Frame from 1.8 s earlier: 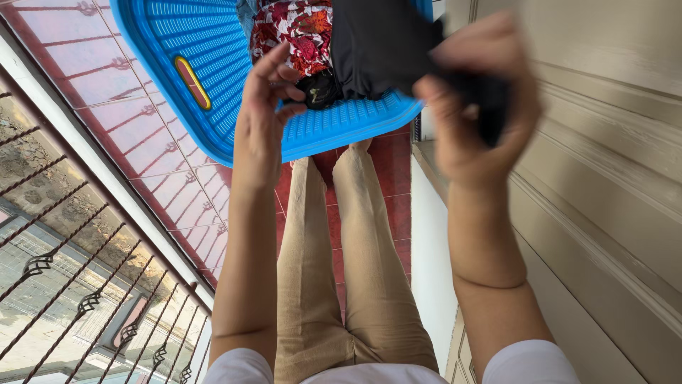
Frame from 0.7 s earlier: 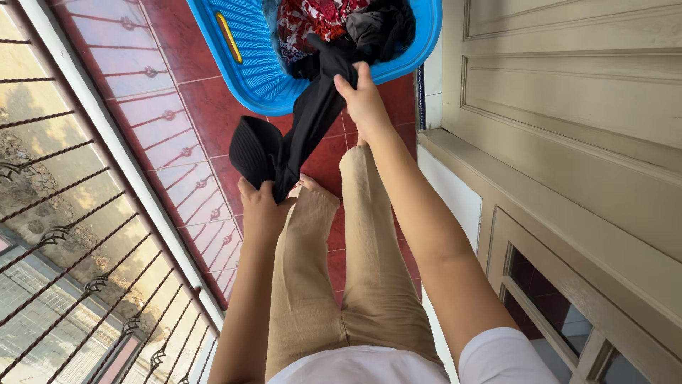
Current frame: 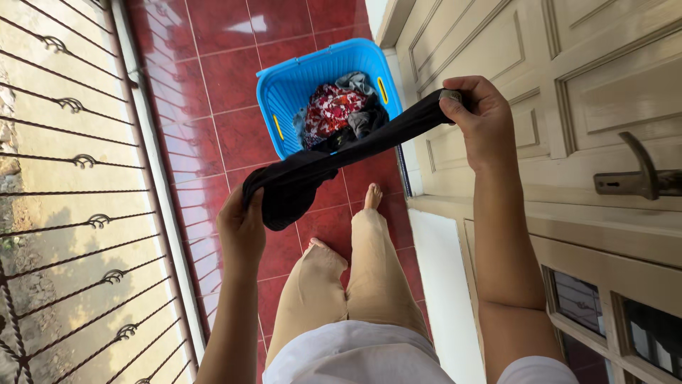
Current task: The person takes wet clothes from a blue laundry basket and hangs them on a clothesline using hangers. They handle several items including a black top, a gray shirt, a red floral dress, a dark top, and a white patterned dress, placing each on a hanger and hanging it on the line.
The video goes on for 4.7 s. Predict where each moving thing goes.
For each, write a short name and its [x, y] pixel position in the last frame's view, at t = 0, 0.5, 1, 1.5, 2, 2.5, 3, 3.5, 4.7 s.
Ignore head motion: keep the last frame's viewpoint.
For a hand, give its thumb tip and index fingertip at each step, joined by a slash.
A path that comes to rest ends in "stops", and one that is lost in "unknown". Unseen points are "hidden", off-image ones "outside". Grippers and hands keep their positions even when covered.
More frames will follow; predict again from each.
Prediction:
black garment: [336, 160] [222, 250] outside hidden hidden hidden hidden hidden hidden
left hand: [258, 190]/[261, 181] outside unknown
right hand: [443, 102]/[446, 87] [473, 20]/outside unknown

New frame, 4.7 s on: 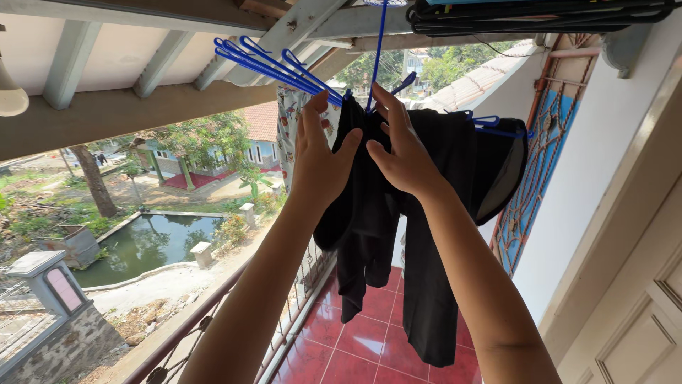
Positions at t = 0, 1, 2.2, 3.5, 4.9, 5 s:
black garment: [360, 208] hidden hidden hidden [336, 318] [336, 318]
left hand: [357, 133]/[325, 92] outside outside outside outside outside
right hand: [370, 144]/[375, 84] outside outside outside outside outside

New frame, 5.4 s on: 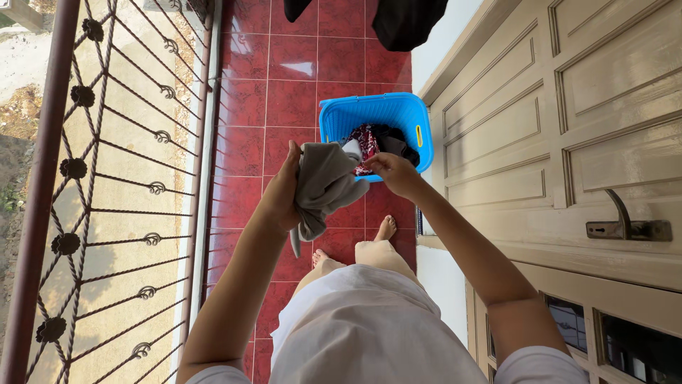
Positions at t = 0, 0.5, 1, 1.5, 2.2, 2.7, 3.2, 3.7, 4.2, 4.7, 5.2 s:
gray garment: [325, 187] [273, 150] [245, 143] [237, 135] outside hidden hidden hidden hidden hidden hidden
left hand: [297, 149]/[329, 161] [221, 183]/[238, 175] [146, 161]/[167, 136] [137, 197]/[126, 184] unknown
right hand: [366, 163]/[363, 162] [358, 88]/[336, 85] [353, 51]/[344, 26] outside unknown

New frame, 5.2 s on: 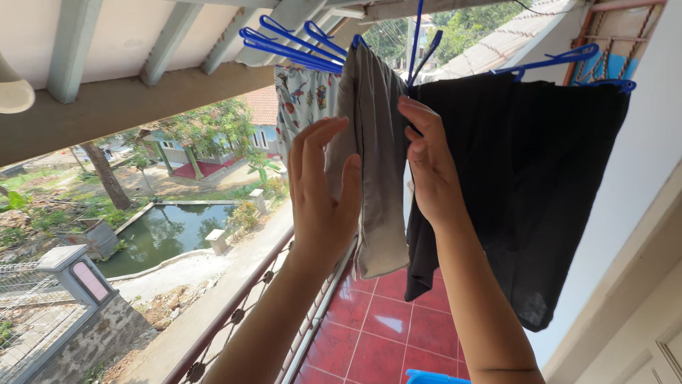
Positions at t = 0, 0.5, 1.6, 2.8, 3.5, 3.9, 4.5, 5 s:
red floral dress: outside outside outside outside outside outside outside [577, 362]
left hand: [352, 161]/[342, 127] [478, 347]/[485, 334] outside outside [427, 340]/[432, 343] [459, 381]/[444, 362] outside outside/[552, 357]
right hand: [419, 144]/[404, 104] [521, 358]/[506, 362] outside outside outside [681, 365]/outside outside [606, 373]/[608, 372]

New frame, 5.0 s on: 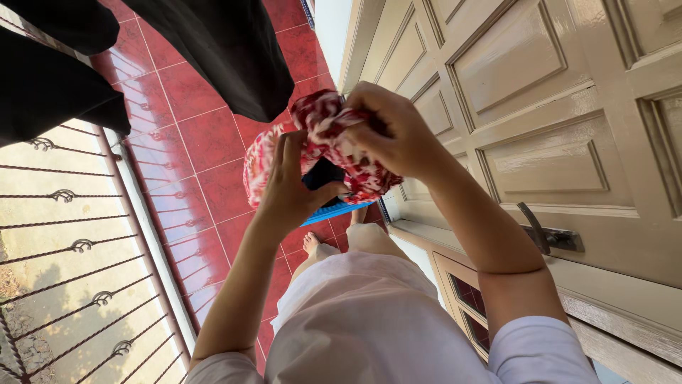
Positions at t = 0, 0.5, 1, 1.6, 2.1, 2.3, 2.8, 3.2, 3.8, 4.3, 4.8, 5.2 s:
red floral dress: [325, 144] [307, 125] [365, 147] [396, 100] outside hidden hidden hidden hidden [335, 67] [290, 195] [258, 289]
black plastic hanger: hidden hidden hidden hidden hidden hidden hidden hidden hidden outside [380, 58] [294, 212]
left hand: [329, 175]/[306, 136] [287, 109]/[280, 96] [359, 112]/[357, 73] [333, 94]/[332, 79] unknown
right hand: [356, 129]/[359, 126] [331, 171]/[336, 136] [375, 108]/[378, 81] outside unknown

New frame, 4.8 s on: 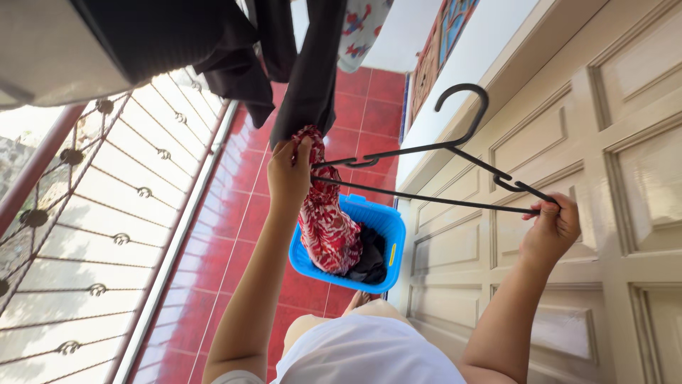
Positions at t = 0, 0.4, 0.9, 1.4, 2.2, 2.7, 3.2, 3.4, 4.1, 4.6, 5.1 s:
red floral dress: [325, 219] [272, 254] [140, 331] outside outside outside outside outside hidden hidden hidden
black plastic hanger: [437, 171] [324, 224] [86, 295] outside outside outside outside outside hidden hidden hidden
left hand: [306, 139]/[303, 156] [263, 220]/[251, 217] [4, 322]/[6, 342] outside outside outside unknown
right hand: [552, 198]/[548, 198] [443, 226]/[444, 220] [240, 343]/[239, 317] [249, 327]/[246, 300] [85, 259]/[78, 257] outside outside outside unknown

